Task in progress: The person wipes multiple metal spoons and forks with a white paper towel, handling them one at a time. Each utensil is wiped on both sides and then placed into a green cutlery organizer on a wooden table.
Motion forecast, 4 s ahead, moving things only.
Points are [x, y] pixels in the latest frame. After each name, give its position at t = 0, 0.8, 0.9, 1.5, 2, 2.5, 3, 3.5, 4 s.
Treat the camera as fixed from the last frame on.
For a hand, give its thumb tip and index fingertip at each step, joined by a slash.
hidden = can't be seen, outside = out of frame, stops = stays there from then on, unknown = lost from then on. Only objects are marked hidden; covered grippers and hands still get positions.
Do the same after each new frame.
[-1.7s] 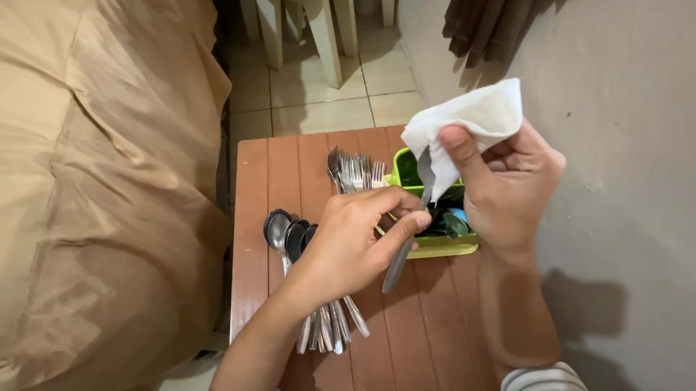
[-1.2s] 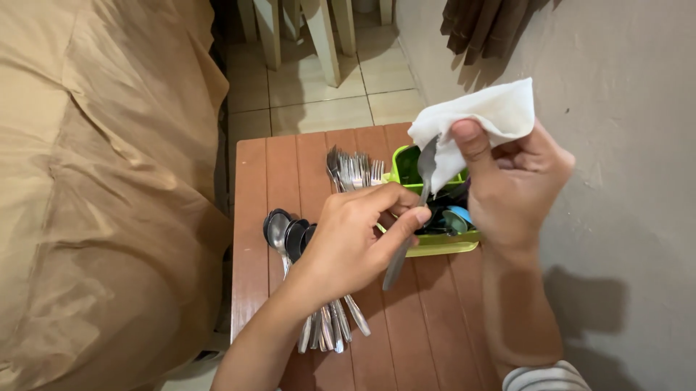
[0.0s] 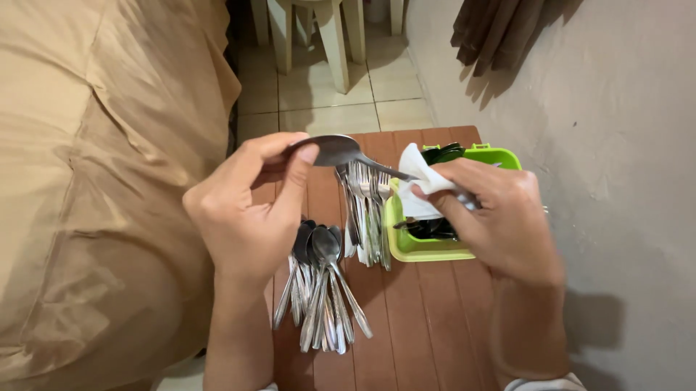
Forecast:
white paper towel: [420, 182] [425, 183] [417, 185] [421, 184] [410, 199] [409, 197] [391, 196] [391, 193] [386, 199]
metal spoon: [375, 165] [374, 164] [400, 178] [359, 161] [356, 171] [359, 166] [377, 180] [382, 181] [312, 151]
left hand: [307, 145]/[300, 139] [308, 142]/[300, 130] [346, 156]/[344, 145] [286, 134]/[281, 121] [287, 137]/[282, 129] [283, 139]/[279, 81] [358, 161]/[341, 112] [366, 161]/[352, 116] [236, 125]/[226, 78]
right hand: [421, 187]/[422, 184] [418, 184]/[441, 201] [410, 186]/[416, 190] [411, 184]/[433, 205] [400, 206]/[393, 197] [389, 206]/[395, 204] [376, 201]/[378, 201] [379, 191]/[390, 202] [375, 213]/[371, 207]

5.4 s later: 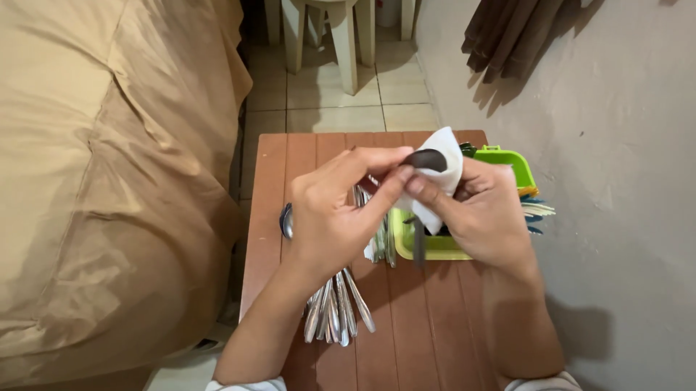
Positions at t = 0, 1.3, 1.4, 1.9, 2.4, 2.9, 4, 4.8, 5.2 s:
white paper towel: [438, 178] [489, 141] [509, 137] [457, 154] [434, 182] [534, 142] [514, 148] [506, 151] [390, 201]
metal spoon: [421, 195] [448, 187] [451, 187] [433, 164] [408, 206] [445, 133] [453, 154] [442, 153] hidden
left hand: [406, 171]/[407, 155] [437, 211]/[427, 221] [440, 212]/[429, 219] [425, 186]/[419, 191] [388, 156]/[390, 139] [459, 101]/[458, 87] [458, 162]/[447, 141] [430, 164]/[437, 137] [365, 209]/[351, 207]
right hand: [408, 182]/[408, 180] [461, 138]/[460, 141] [486, 127]/[492, 151] [435, 157]/[430, 157] [409, 195]/[416, 200] [512, 139]/[519, 167] [493, 143]/[509, 174] [484, 147]/[496, 172] [377, 207]/[394, 218]

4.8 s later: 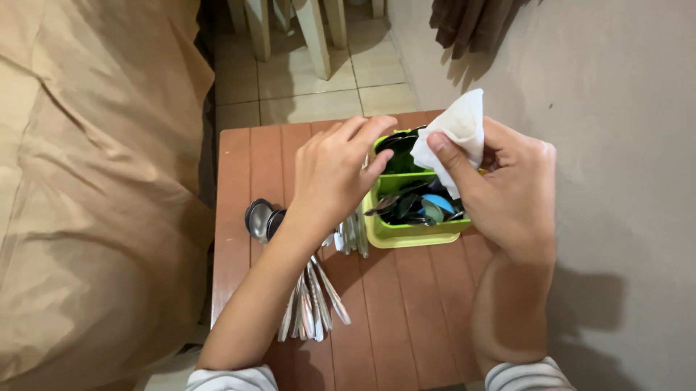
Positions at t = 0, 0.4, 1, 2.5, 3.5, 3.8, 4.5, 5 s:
white paper towel: [455, 137] [341, 198] [312, 222] [404, 125] [426, 120] [398, 140] [440, 124] [391, 144]
dark metal spoon: [320, 270] [320, 270] [320, 270] [344, 178] [386, 196] [374, 182] [371, 182] [376, 186]
left hand: [387, 154]/[390, 125] [321, 207]/[308, 206] [327, 262]/[299, 252] [349, 172]/[362, 155] [404, 199]/[394, 211] [380, 186]/[382, 197] [377, 191]/[381, 200] [379, 195]/[372, 210]
right hand: [432, 134]/[448, 159] [328, 206]/[348, 215] [309, 234]/[318, 227] [413, 152]/[404, 156] [423, 115]/[429, 121] [386, 145]/[389, 142] [468, 138]/[426, 82] [384, 156]/[387, 137]

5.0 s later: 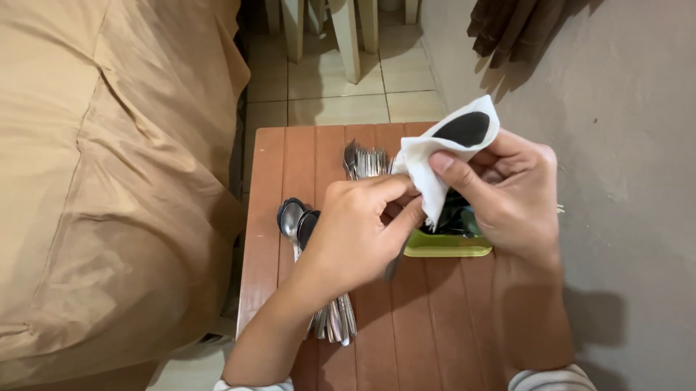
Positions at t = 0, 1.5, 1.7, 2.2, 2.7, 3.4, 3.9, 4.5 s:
white paper towel: [440, 150] [457, 140] [446, 144] [440, 149] [437, 149] [464, 135] [461, 139] [478, 125]
dark metal spoon: [422, 190] [423, 197] [421, 194] [419, 188] [421, 188] [430, 197] [429, 196] [437, 192]
left hand: [427, 199]/[417, 214] [433, 201]/[420, 202] [431, 205]/[425, 202] [428, 192]/[422, 197] [433, 193]/[418, 201] [446, 210]/[445, 189] [444, 206]/[435, 201] [447, 203]/[432, 213]
right hand: [432, 161]/[436, 142] [445, 146]/[449, 136] [437, 148]/[447, 141] [429, 151]/[440, 142] [425, 159]/[434, 146] [457, 134]/[469, 128] [445, 144]/[457, 131] [476, 128]/[484, 114]

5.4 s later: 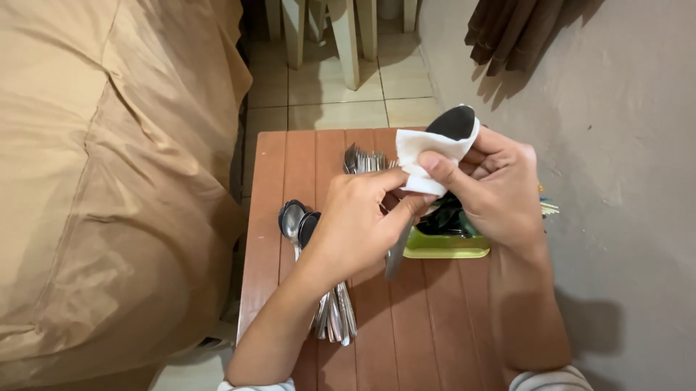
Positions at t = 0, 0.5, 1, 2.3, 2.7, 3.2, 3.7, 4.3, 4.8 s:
white paper towel: [431, 152] [461, 136] [473, 132] [427, 187] [441, 193] [441, 192] [419, 183] [421, 181] [433, 192]
dark metal spoon: [418, 190] [430, 189] [435, 193] [428, 178] [413, 167] [392, 158] [417, 170] [422, 167] [353, 145]
left hand: [430, 194]/[422, 199] [443, 196]/[429, 214] [450, 201]/[427, 225] [405, 173]/[410, 157] [356, 139]/[357, 132] [325, 124]/[323, 113] [381, 144]/[382, 135] [383, 145]/[391, 138] [276, 114]/[276, 102]
right hand: [423, 158]/[427, 146] [470, 125]/[468, 155] [474, 125]/[475, 146] [424, 178]/[415, 173] [463, 186]/[447, 193] [451, 182]/[447, 188] [422, 172]/[425, 181] [417, 170]/[420, 180] [427, 191]/[423, 182]

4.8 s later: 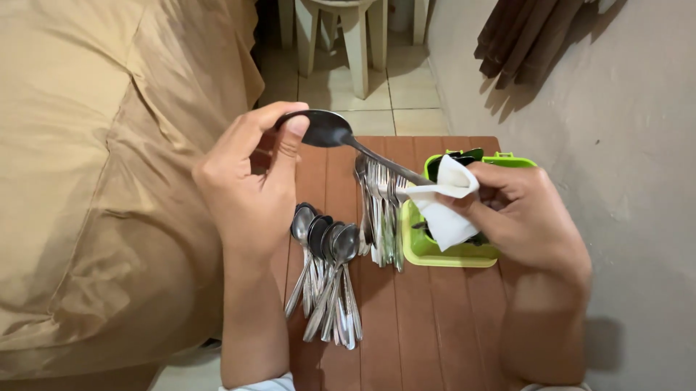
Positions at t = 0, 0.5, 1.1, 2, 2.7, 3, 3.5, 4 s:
white paper towel: [446, 202] [437, 202] [429, 199] [455, 192] [508, 158] [526, 160] [516, 168] [518, 171]
dark metal spoon: [370, 153] [373, 142] [389, 167] [354, 135] [380, 121] [418, 149] [451, 159] [457, 161]
left hand: [299, 120]/[299, 109] [319, 130]/[315, 104] [342, 147]/[320, 89] [296, 113]/[271, 67] [321, 117]/[320, 108] [360, 138]/[344, 131] [434, 147]/[453, 150] [417, 164]/[447, 162]
right hand: [440, 201]/[436, 192] [445, 205]/[436, 200] [429, 195]/[420, 190] [448, 196]/[445, 174] [506, 145]/[509, 160] [525, 148]/[532, 169] [515, 158]/[515, 161] [516, 159]/[520, 172]

